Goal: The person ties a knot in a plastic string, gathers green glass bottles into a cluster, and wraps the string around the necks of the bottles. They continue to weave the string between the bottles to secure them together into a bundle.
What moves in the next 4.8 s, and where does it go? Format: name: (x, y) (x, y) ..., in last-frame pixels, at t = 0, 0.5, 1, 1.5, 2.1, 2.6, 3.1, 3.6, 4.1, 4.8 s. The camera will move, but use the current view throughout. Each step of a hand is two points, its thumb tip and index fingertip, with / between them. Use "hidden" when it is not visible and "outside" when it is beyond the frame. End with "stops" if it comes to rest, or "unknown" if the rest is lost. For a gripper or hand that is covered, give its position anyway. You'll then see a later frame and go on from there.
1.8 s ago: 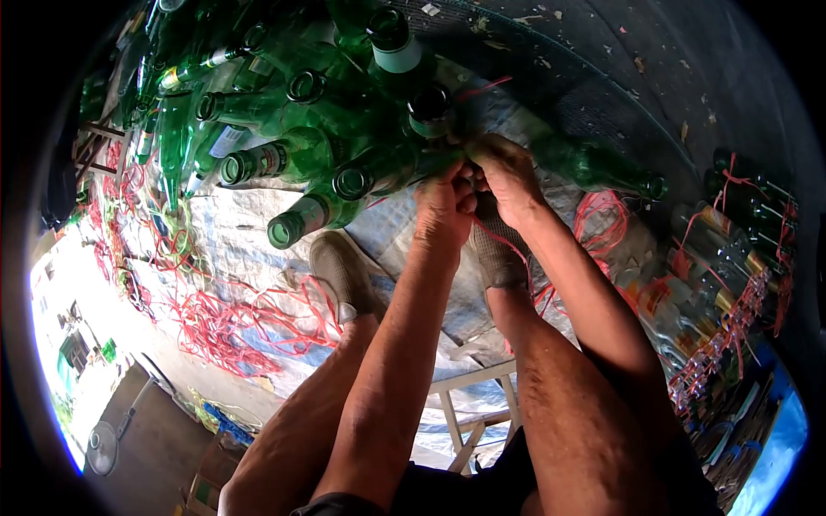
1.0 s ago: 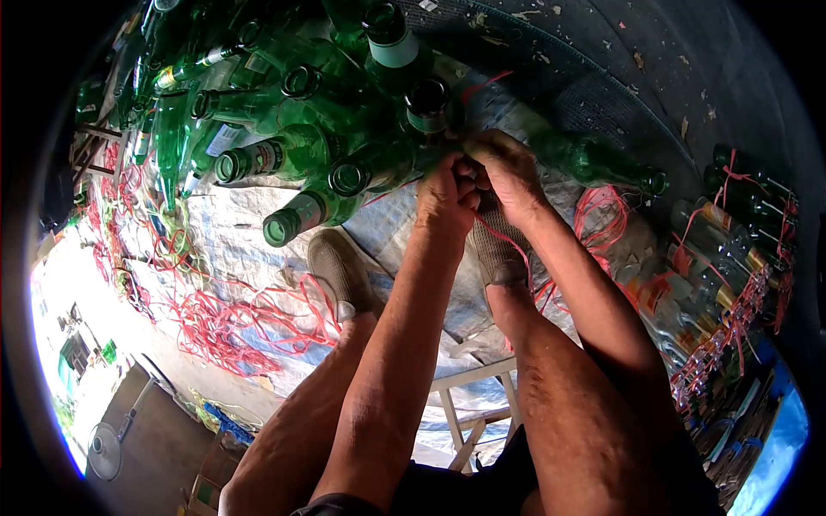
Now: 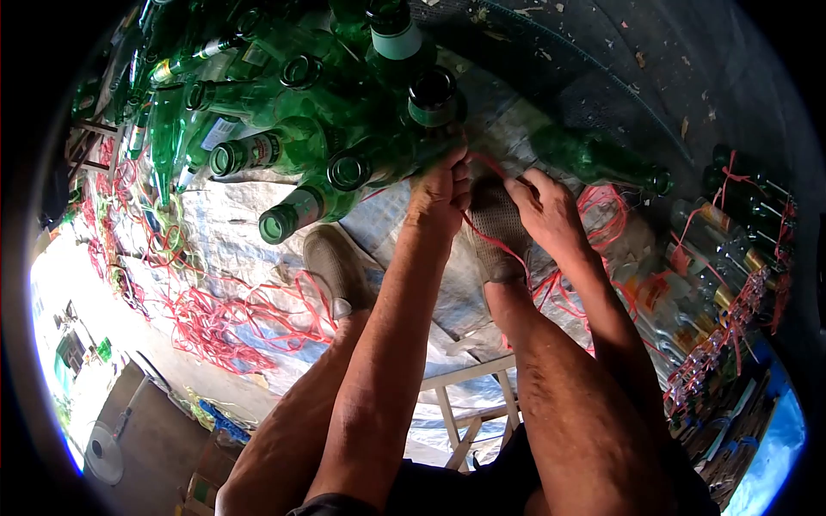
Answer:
red plastic string: (470, 224) (470, 224) (469, 224) (469, 226) (470, 226) (473, 221) (468, 212) (469, 211) (474, 213) (486, 221)
green glass bottle: (596, 159) (594, 149) (657, 126) (653, 120) stops
left hand: (467, 143)/(459, 156) (469, 143)/(458, 156) (469, 145)/(457, 157) (469, 144)/(456, 158) (469, 145)/(457, 157) (469, 145)/(454, 158) (453, 143)/(428, 163) (452, 146)/(427, 168) (454, 147)/(428, 169) (463, 141)/(456, 152)
right hand: (512, 182)/(522, 189) (556, 161)/(604, 123) (646, 117)/(671, 116) (627, 115)/(656, 110) (510, 135)/(500, 146) (493, 93)/(482, 99) (466, 66)/(468, 72) (461, 66)/(460, 75) (453, 71)/(454, 78) (505, 108)/(501, 113)

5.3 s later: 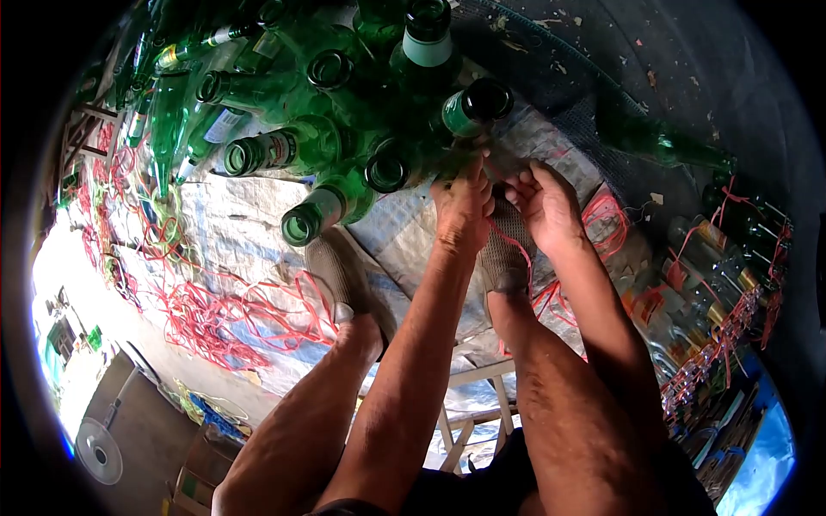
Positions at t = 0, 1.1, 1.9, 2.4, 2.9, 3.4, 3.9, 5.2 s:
red plastic string: (496, 231) (490, 240) (500, 238) (511, 230) (517, 234) (510, 244) (503, 240) (501, 235)
left hand: (483, 151)/(484, 155) (476, 162)/(481, 161) (467, 158)/(479, 171) (465, 157)/(469, 169) (470, 164)/(470, 172) (477, 165)/(479, 156) (478, 160)/(476, 151) (465, 155)/(466, 147)
right hand: (535, 162)/(527, 165) (479, 145)/(478, 145) (476, 148)/(472, 151) (476, 153)/(473, 152) (475, 152)/(472, 150) (478, 153)/(475, 153) (479, 155)/(475, 156) (491, 146)/(489, 139)

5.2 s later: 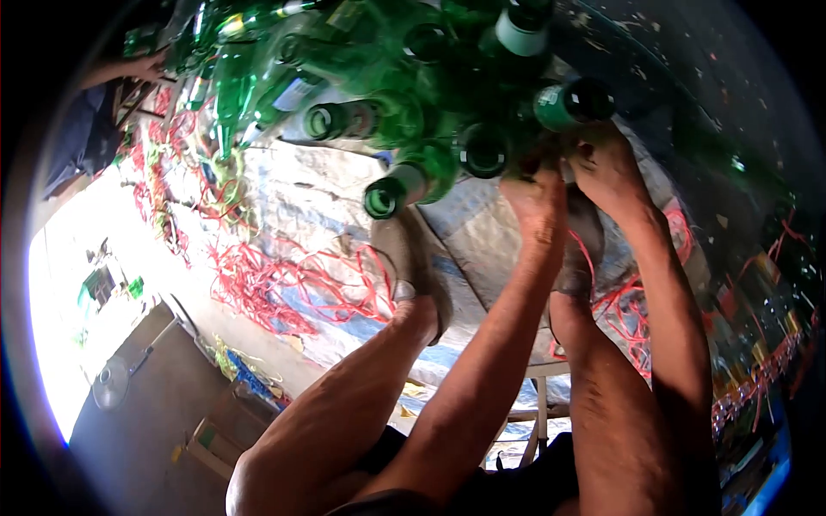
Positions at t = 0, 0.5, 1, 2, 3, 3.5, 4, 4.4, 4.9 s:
red plastic string: (574, 236) (575, 225) (574, 221) (570, 223) (562, 229) (565, 233) (565, 233) (573, 252) (578, 168)
left hand: (547, 149)/(548, 141) (558, 151)/(545, 146) (559, 149)/(544, 149) (558, 153)/(550, 149) (553, 156)/(542, 156) (552, 161)/(540, 167) (551, 161)/(540, 166) (555, 179)/(565, 190) (584, 218)/(588, 221)
right hand: (572, 144)/(571, 136) (567, 146)/(565, 150) (566, 141)/(561, 149) (566, 146)/(567, 160) (559, 125)/(559, 131) (562, 118)/(559, 129) (566, 124)/(560, 123) (577, 142)/(566, 155) (591, 173)/(589, 187)

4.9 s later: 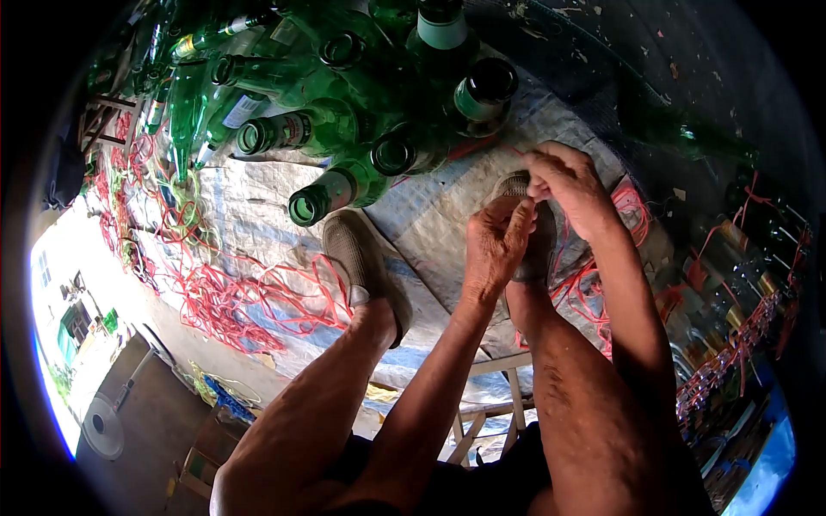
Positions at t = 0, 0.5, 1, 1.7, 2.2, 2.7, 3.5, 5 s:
red plastic string: (516, 155) (544, 155) (550, 182) stops
left hand: (528, 203)/(533, 207) (486, 193)/(490, 197) (448, 215)/(400, 195) (441, 167)/(373, 129) (420, 151)/(372, 128) (436, 173)/(393, 144) (441, 177)/(395, 152) (435, 181)/(393, 149)
right hand: (529, 158)/(529, 172) (593, 174)/(595, 192) (656, 222)/(660, 220) unknown

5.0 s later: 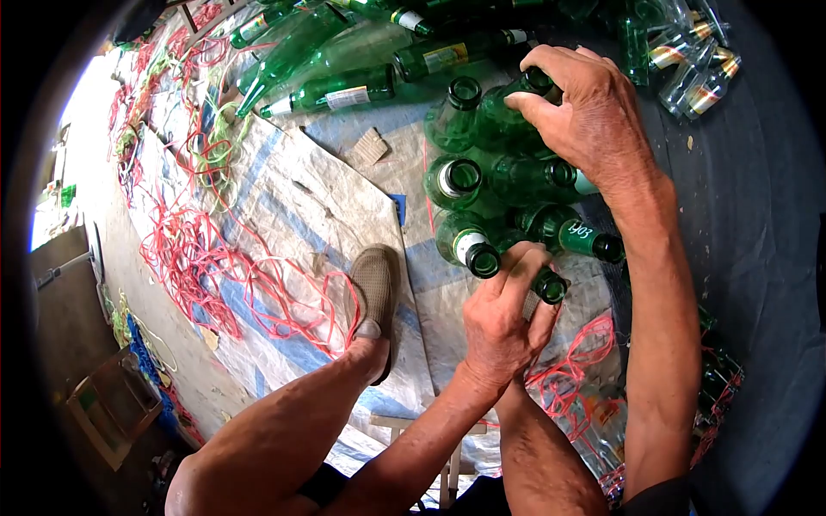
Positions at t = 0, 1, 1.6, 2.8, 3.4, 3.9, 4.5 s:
green glass bottle: (661, 288) (661, 288) (661, 288) (684, 308) (698, 298) (638, 257) (606, 238)
right hand: (519, 94)/(537, 71) (547, 164)/(558, 141) (557, 172)/(583, 149) (722, 322)/(713, 339) unknown

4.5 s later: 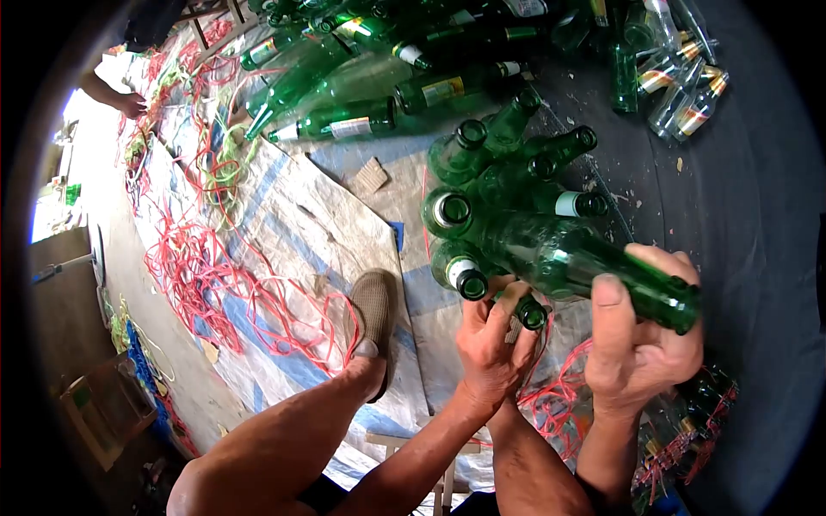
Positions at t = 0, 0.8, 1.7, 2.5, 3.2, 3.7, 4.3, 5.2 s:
red plastic string: (547, 335) (547, 335) (547, 335) (547, 335) (547, 335) (547, 335) (553, 314) (575, 306)
green glass bottle: (578, 263) (534, 246) hidden hidden hidden (518, 244) stops
left hand: (530, 314)/(521, 285) (537, 321)/(516, 294) (516, 323)/(498, 294) (474, 309)/(467, 283) (541, 321)/(530, 299) (529, 312)/(529, 282) (517, 315)/(507, 287) (570, 337)/(553, 286)
right hand: (608, 281)/(632, 249) (520, 248)/(552, 226) (515, 258)/(539, 253) (511, 252)/(523, 251) (511, 250)/(541, 243) (613, 276)/(608, 261) (550, 304)/(545, 302) (595, 319)/(596, 332)

